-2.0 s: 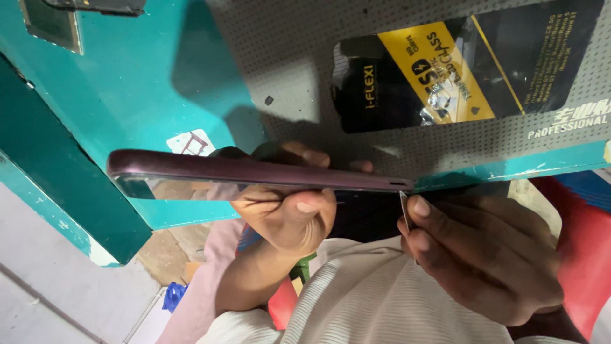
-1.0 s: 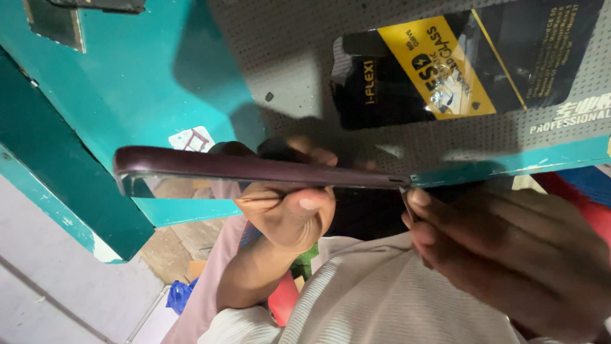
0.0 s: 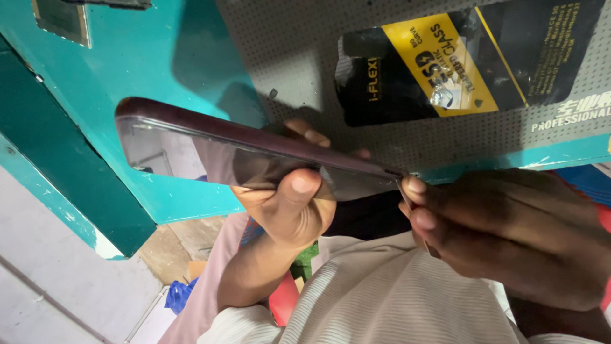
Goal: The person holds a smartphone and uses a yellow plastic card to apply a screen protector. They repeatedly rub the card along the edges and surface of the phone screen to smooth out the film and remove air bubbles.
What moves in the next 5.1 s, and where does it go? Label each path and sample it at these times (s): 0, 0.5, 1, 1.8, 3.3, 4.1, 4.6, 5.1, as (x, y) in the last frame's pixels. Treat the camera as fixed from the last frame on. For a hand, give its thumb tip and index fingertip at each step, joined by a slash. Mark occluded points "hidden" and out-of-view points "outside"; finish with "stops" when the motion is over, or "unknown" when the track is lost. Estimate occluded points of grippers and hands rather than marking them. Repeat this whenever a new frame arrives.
maroon smartphone: (256, 153) (259, 153) (255, 158) (257, 154) (257, 137) (263, 147) (270, 142) (279, 137)
thin metal blade: (409, 205) (402, 210) (394, 211) (402, 209) (404, 200) outside hidden hidden
left hand: (306, 178)/(310, 153) (313, 177)/(297, 138) (308, 179)/(302, 149) (311, 176)/(294, 143) (318, 146)/(281, 124) (313, 161)/(290, 137) (333, 160)/(300, 133) (349, 164)/(311, 136)
right hand: (433, 245)/(430, 217) (425, 251)/(422, 197) (392, 223)/(407, 216) (401, 215)/(411, 208) (409, 186)/(412, 181) (444, 211)/(461, 203) (427, 189)/(433, 169) (428, 180)/(421, 165)

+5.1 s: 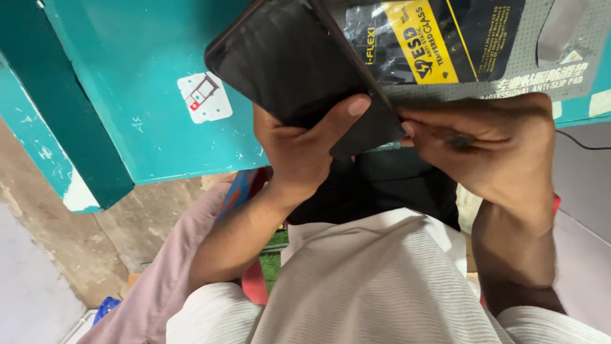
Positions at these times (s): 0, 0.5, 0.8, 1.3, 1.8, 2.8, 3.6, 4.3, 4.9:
maroon smartphone: (305, 75) (311, 76) (311, 79) (312, 79) (307, 73) (302, 81) (323, 90) (310, 72) (381, 89)
left hand: (361, 100)/(333, 75) (364, 105)/(331, 77) (360, 107)/(325, 75) (363, 113)/(340, 78) (359, 106)/(327, 67) (352, 115)/(334, 77) (358, 101)/(300, 8) (341, 129)/outside (271, 133)/(443, 77)
right hand: (418, 121)/(416, 102) (418, 134)/(415, 112) (408, 133)/(411, 116) (408, 148)/(411, 136) (401, 140)/(404, 125) (377, 127)/(386, 111) (384, 146)/(403, 134) (381, 164)/(418, 162) (404, 158)/(420, 176)

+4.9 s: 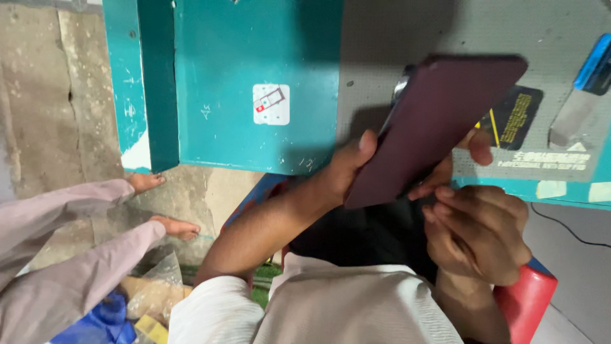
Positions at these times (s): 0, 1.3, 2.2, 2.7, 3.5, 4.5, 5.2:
maroon smartphone: (434, 124) (431, 190) (430, 187) (430, 191) (473, 150) (436, 154) (432, 148)
left hand: (358, 132)/(470, 131) (369, 197)/(446, 198) (368, 200)/(444, 197) (368, 205)/(442, 203) (327, 110)/(458, 139) (354, 167)/(398, 144) (410, 201)/(428, 139)
right hand: (428, 191)/(440, 207) (489, 179)/(462, 151) (486, 193)/(460, 172) (493, 198)/(460, 175) (575, 146)/(555, 134) (516, 186)/(510, 179) (488, 151)/(527, 111)

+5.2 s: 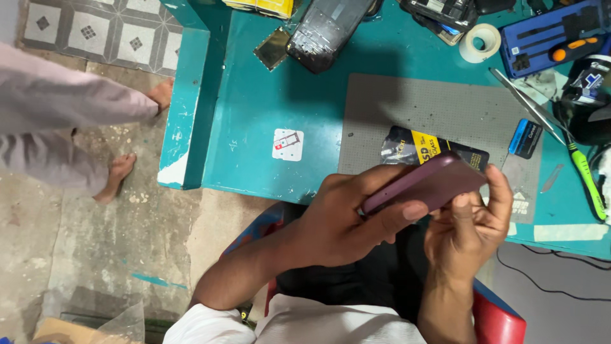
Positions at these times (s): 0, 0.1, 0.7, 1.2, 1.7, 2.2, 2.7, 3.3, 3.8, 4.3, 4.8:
maroon smartphone: (425, 186) (425, 186) (429, 172) (429, 166) (435, 165) (435, 170) (436, 170) (423, 144) (425, 149) (423, 151) (415, 148)
left hand: (418, 210)/(427, 171) (419, 213)/(430, 178) (424, 221)/(422, 187) (426, 231)/(423, 164) (428, 236)/(423, 155) (429, 231)/(427, 151) (428, 231)/(429, 151) (397, 166)/(424, 135) (397, 158)/(427, 133) (403, 162)/(418, 121) (394, 167)/(411, 128)
right hand: (463, 197)/(488, 171) (461, 196)/(488, 170) (446, 194)/(455, 167) (446, 200)/(444, 170) (448, 208)/(433, 175) (448, 215)/(427, 182) (449, 218)/(428, 184) (428, 221)/(453, 193) (406, 230)/(429, 230) (402, 233)/(434, 218) (395, 231)/(421, 215)

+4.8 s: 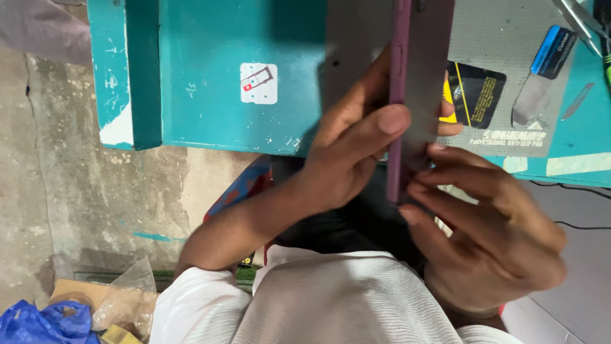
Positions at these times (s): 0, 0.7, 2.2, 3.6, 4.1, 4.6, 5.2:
maroon smartphone: (418, 88) (383, 94) (397, 93) (467, 151) (390, 102) (376, 91) (389, 99)
left hand: (391, 118)/(413, 60) (344, 124)/(396, 72) (353, 159)/(411, 104) (403, 159)/(434, 132) (393, 126)/(395, 95) (408, 120)/(394, 80) (423, 120)/(404, 94)
right hand: (394, 195)/(425, 175) (353, 194)/(377, 187) (364, 191)/(385, 197) (458, 158)/(524, 113) (394, 164)/(422, 146) (421, 169)/(429, 149) (428, 166)/(432, 145)

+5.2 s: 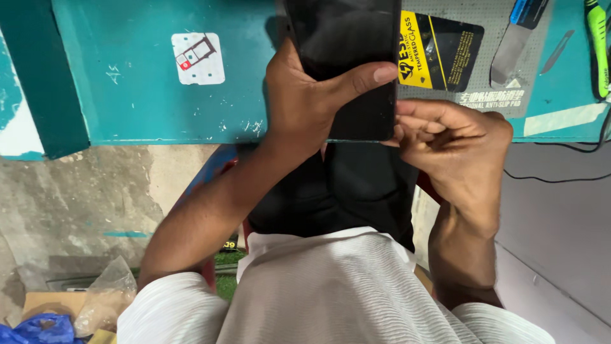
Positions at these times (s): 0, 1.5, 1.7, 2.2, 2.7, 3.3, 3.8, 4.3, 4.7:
maroon smartphone: (348, 53) (354, 60) (352, 60) (356, 62) (345, 61) (338, 50) (332, 47) (330, 44) (337, 47)
left hand: (386, 72)/(364, 44) (384, 68)/(356, 42) (387, 71)/(359, 42) (394, 69)/(369, 46) (387, 60)/(365, 40) (371, 63)/(358, 41) (367, 66)/(354, 40) (366, 62)/(353, 41) (374, 59)/(360, 37)
right hand: (400, 125)/(402, 101) (401, 121)/(399, 108) (399, 120)/(398, 110) (400, 123)/(401, 115) (395, 122)/(395, 114) (393, 117)/(399, 110) (392, 124)/(395, 115) (389, 121)/(393, 109) (397, 115)/(399, 107)

